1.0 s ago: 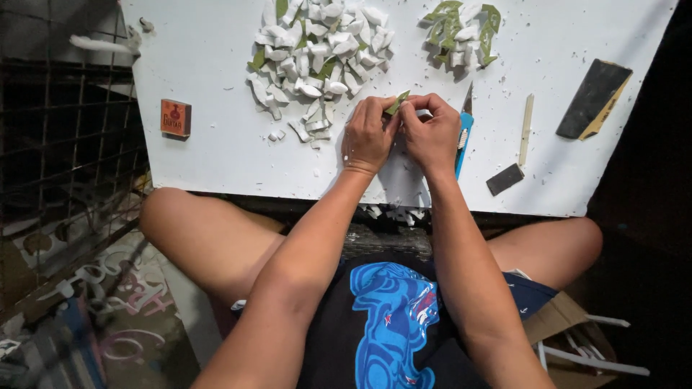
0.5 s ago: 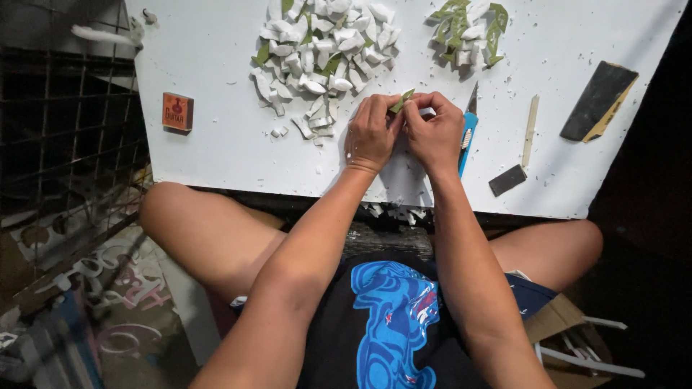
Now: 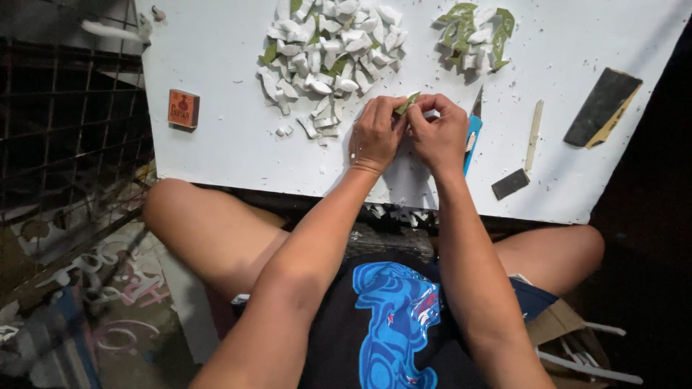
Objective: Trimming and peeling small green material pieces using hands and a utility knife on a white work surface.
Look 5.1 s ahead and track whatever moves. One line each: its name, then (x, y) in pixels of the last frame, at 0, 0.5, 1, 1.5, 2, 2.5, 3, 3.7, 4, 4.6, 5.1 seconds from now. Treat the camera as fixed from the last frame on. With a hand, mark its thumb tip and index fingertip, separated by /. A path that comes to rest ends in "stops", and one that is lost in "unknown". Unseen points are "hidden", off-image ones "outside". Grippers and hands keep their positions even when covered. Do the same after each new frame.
small green and white foam piece: (407, 105) (406, 105) (407, 105) (422, 99) (429, 94) (432, 94) (435, 102) (439, 102) (436, 100) (431, 101) (430, 103)
long brown sanding stick: hidden hidden hidden hidden (462, 171) (447, 180) (449, 179) (460, 187) (452, 185) (453, 193) (453, 194)
left hand: (409, 109)/(402, 102) (407, 112)/(401, 104) (411, 110)/(403, 105) (424, 112)/(421, 98) (429, 104)/(432, 69) (431, 96)/(441, 82) (435, 108)/(440, 93) (420, 99)/(433, 92) (425, 104)/(434, 86) (422, 105)/(433, 79) (422, 106)/(433, 79)
right hand: (415, 109)/(413, 114) (415, 109)/(411, 111) (415, 110)/(413, 114) (439, 103)/(435, 105) (457, 101)/(455, 108) (451, 113)/(451, 122) (459, 109)/(456, 118) (450, 111)/(446, 115) (447, 115)/(443, 119) stops

